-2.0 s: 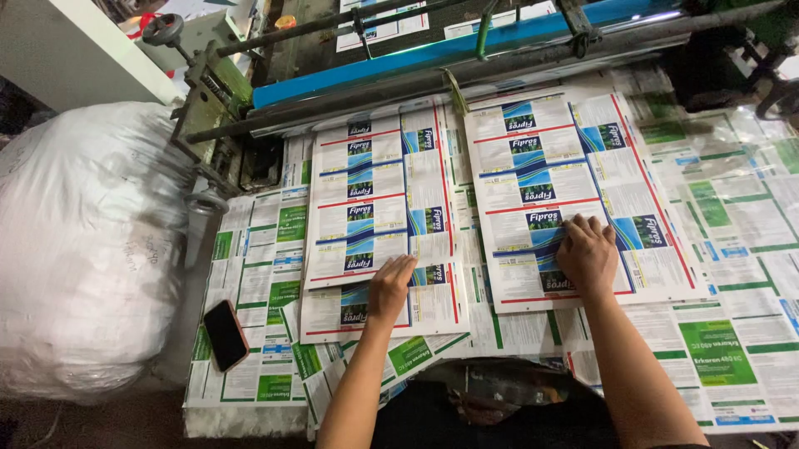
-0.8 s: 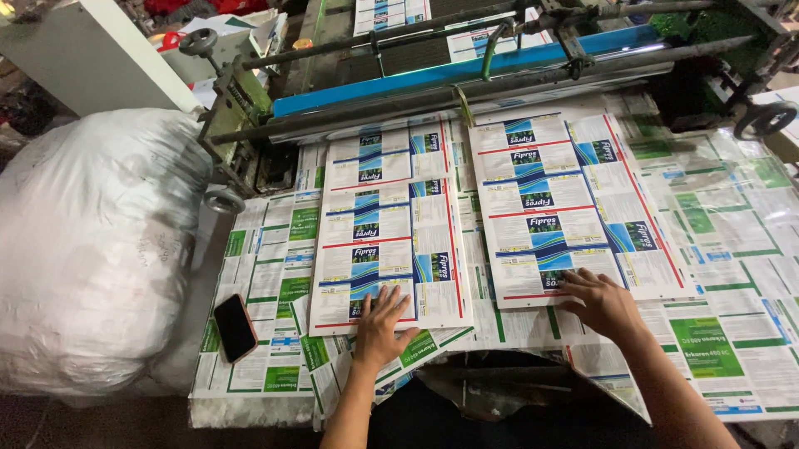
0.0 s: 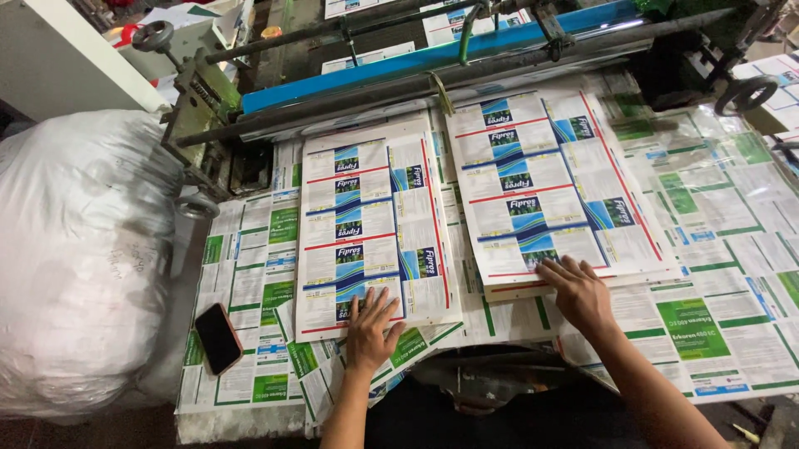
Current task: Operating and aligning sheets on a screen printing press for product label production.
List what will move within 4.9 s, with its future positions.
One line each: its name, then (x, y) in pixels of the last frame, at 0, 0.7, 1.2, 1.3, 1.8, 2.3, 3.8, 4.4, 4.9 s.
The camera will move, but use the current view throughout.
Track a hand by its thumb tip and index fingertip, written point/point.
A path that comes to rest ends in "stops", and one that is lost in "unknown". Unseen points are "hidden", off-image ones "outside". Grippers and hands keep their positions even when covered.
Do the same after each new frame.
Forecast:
printed Fipros label sheet: (375, 232) (375, 232) (375, 231) (375, 231) (374, 221) (375, 191) (355, 38) stops
printed Fipros label sheet: (552, 182) (539, 152) (535, 113) (535, 113) (535, 113) (535, 113) hidden hidden hidden
printed Fipros label sheet: hidden (582, 234) (582, 234) (582, 234) (582, 234) (582, 234) (582, 234) (527, 198) (521, 170)
left hand: (404, 319)/(397, 299) (407, 319)/(399, 300) (396, 310)/(394, 301) (390, 305)/(389, 307) (390, 318)/(400, 307) (388, 275)/(396, 266) (406, 322)/(398, 302) (392, 313)/(388, 313) (393, 316)/(388, 318)
right hand: (563, 278)/(537, 265) (545, 235)/(524, 214) (536, 243)/(537, 221) (537, 245)/(537, 222) (536, 239)/(538, 220) (537, 239)/(541, 221) (552, 292)/(544, 271) (562, 290)/(548, 280) (554, 250)/(534, 240)

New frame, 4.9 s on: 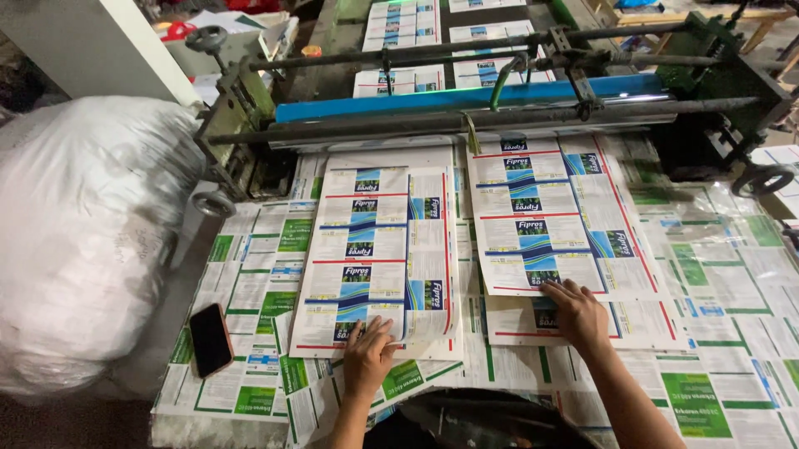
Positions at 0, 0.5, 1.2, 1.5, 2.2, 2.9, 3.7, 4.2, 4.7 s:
printed Fipros label sheet: (377, 258) (377, 258) (377, 234) (390, 246) (393, 218) (414, 84) stops
printed Fipros label sheet: (561, 215) (598, 166) (598, 166) (598, 166) (598, 166) (598, 166) hidden hidden hidden
printed Fipros label sheet: (581, 322) (581, 322) (581, 322) (581, 322) (581, 322) (581, 322) (563, 245) (567, 235) (572, 203)
left hand: (394, 340)/(388, 341) (399, 339)/(389, 342) (375, 293)/(383, 288) (389, 341)/(398, 329) (399, 290)/(406, 283) (412, 339)/(405, 310) (402, 352)/(397, 329) stops
right hand: (562, 297)/(543, 284) (546, 286)/(541, 260) (543, 279)/(543, 260) (543, 279)/(543, 259) (545, 279)/(544, 260) (540, 284)/(542, 264) (576, 322)/(570, 320) (572, 322)/(549, 316) (553, 278)/(538, 265)

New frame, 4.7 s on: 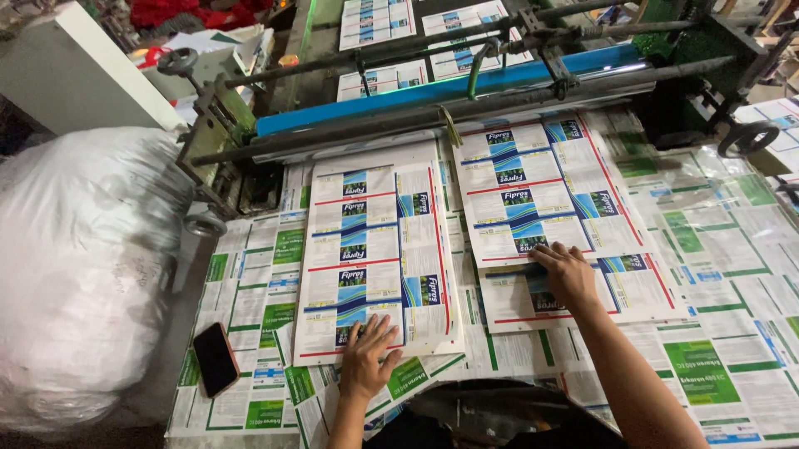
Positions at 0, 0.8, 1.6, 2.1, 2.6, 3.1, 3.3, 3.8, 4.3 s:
printed Fipros label sheet: (373, 258) (374, 242) (378, 224) (425, 204) (416, 65) stops
printed Fipros label sheet: (547, 187) (529, 144) (529, 144) hidden hidden hidden hidden hidden hidden
printed Fipros label sheet: (581, 293) (581, 293) (581, 293) (581, 293) (581, 293) (581, 293) (595, 230) (576, 212) (565, 190)
left hand: (402, 347)/(396, 326) (379, 306)/(380, 305) (387, 311)/(397, 301) (384, 282)/(395, 266) (403, 329)/(398, 306) (418, 349)/(405, 317) (415, 341)/(407, 318) (418, 343)/(405, 315) (420, 346)/(405, 318)
right hand: (547, 262)/(531, 251) (554, 255)/(551, 243) (557, 253)/(554, 242) (558, 264)/(561, 257) (549, 266)/(545, 256) (555, 322)/(547, 301) (560, 315)/(554, 300) (583, 291)/(558, 286) (564, 278)/(543, 268)

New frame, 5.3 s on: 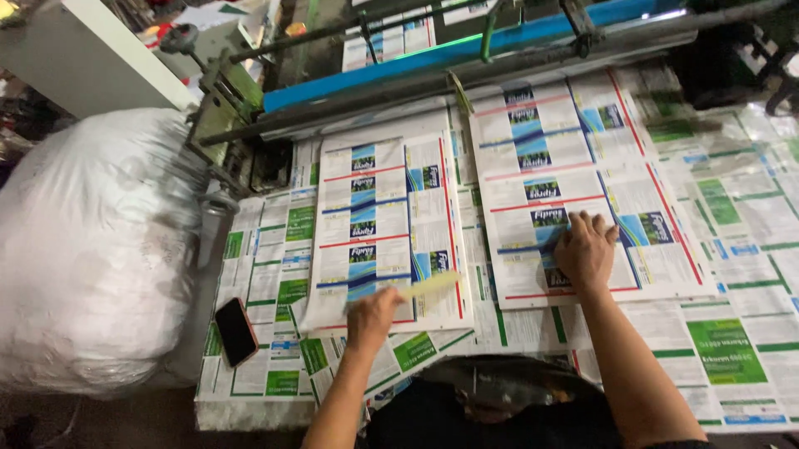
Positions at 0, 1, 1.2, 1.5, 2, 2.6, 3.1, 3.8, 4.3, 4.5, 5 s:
printed Fipros label sheet: (385, 224) (382, 192) (384, 178) (373, 49) stops
printed Fipros label sheet: hidden (366, 263) (366, 263) (366, 263) (366, 263) (366, 263) (366, 263) (366, 263) (366, 263) (361, 248) (359, 243)
printed Fipros label sheet: (592, 232) (592, 232) (592, 232) (592, 232) (592, 232) (571, 198) (561, 199) (545, 178) (518, 150) stops
left hand: (395, 296)/(398, 300) (391, 262)/(400, 261) (389, 246)/(399, 242) (406, 261)/(407, 253) (408, 327)/(401, 304) (401, 315)/(401, 306) (400, 315)/(399, 306) (399, 318)/(398, 309) (398, 317)/(397, 310) (393, 312)/(392, 307) (387, 291)/(391, 291)
right hand: (565, 235)/(572, 215) (561, 232)/(566, 219) (561, 230)/(566, 219) (561, 230)/(567, 219) (555, 291)/(554, 265) (574, 288)/(569, 285) (577, 275)/(564, 276) (564, 260)/(550, 248) (570, 233)/(564, 208) (572, 231)/(574, 213) (575, 233)/(575, 218)

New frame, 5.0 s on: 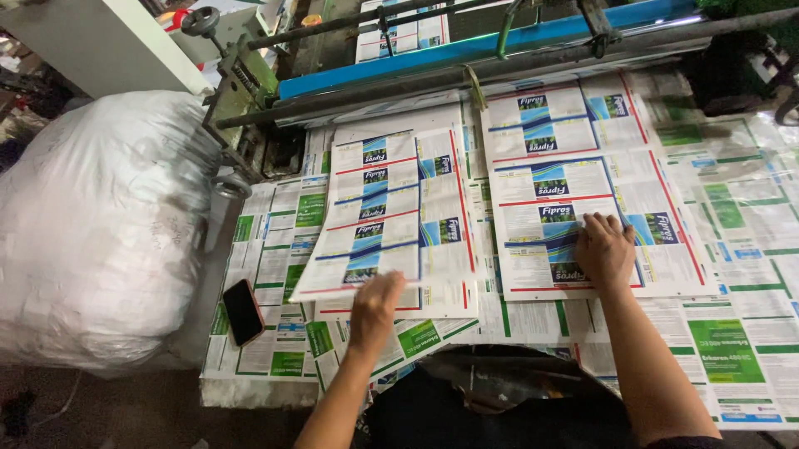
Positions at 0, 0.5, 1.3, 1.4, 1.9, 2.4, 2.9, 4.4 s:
printed Fipros label sheet: (392, 215) (393, 198) (403, 156) (382, 148) stops
printed Fipros label sheet: (599, 224) (599, 224) (599, 224) (599, 224) (599, 224) (599, 224) (569, 183) (572, 138)
left hand: (396, 281)/(399, 281) (401, 284)/(407, 280) (409, 238)/(412, 228) (413, 249)/(415, 237) (425, 331)/(418, 298) (418, 315)/(415, 297) (409, 311)/(410, 297) (410, 308)/(412, 300)
right hand: (585, 231)/(586, 217) (586, 231)/(588, 219) (584, 228)/(586, 225) (584, 229)/(586, 225) (571, 251)/(569, 239) (578, 298)/(574, 274) (604, 261)/(589, 257) (577, 235)/(573, 216)

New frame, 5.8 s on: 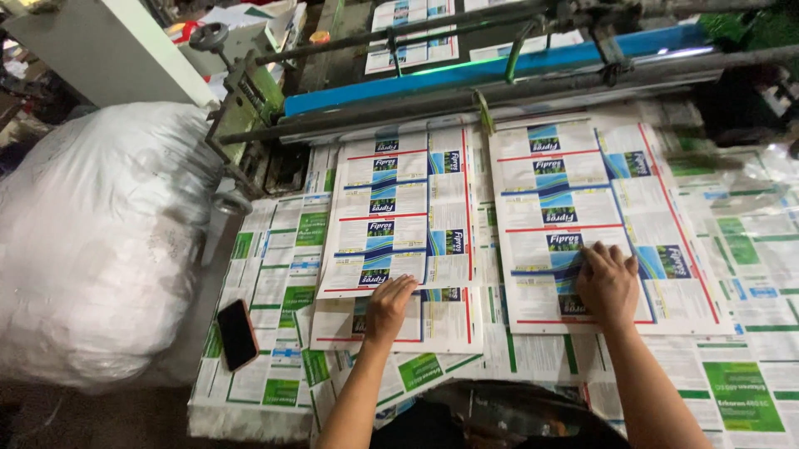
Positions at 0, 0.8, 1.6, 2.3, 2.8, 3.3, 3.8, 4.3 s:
printed Fipros label sheet: (399, 210) (402, 62) stops
printed Fipros label sheet: (397, 323) (397, 323) (397, 323) (397, 323) (397, 323) (397, 323) (350, 259) (382, 243)
printed Fipros label sheet: (602, 224) (602, 224) (602, 224) (589, 221) (575, 209) (536, 184) stops
left hand: (402, 286)/(414, 279) (410, 306)/(417, 291) (412, 344)/(412, 324) (407, 335)/(406, 335) (409, 339)/(408, 338) (408, 338)/(407, 335) (395, 301)/(396, 297) (403, 314)/(408, 310)
right hand: (587, 265)/(583, 247) (584, 265)/(588, 240) (588, 329)/(578, 309) (598, 320)/(572, 305) (583, 292)/(564, 271) (578, 270)/(586, 241) (579, 265)/(582, 250) (581, 264)/(583, 246)

